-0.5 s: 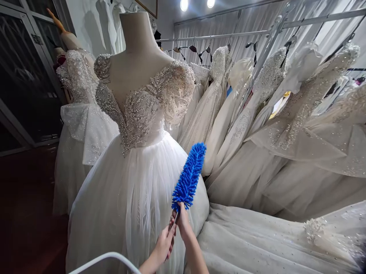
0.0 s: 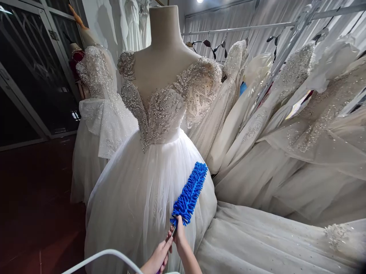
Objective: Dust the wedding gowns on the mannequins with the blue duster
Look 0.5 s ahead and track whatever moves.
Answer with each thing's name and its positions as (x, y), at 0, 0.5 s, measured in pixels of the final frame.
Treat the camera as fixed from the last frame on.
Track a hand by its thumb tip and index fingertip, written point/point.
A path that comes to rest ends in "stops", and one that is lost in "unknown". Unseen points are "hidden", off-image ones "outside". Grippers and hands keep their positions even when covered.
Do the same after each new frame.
blue microfiber duster: (188, 197) (169, 167)
left hand: (172, 236)/(172, 249) (145, 215)/(151, 219)
right hand: (178, 212)/(174, 225) (153, 193)/(146, 205)

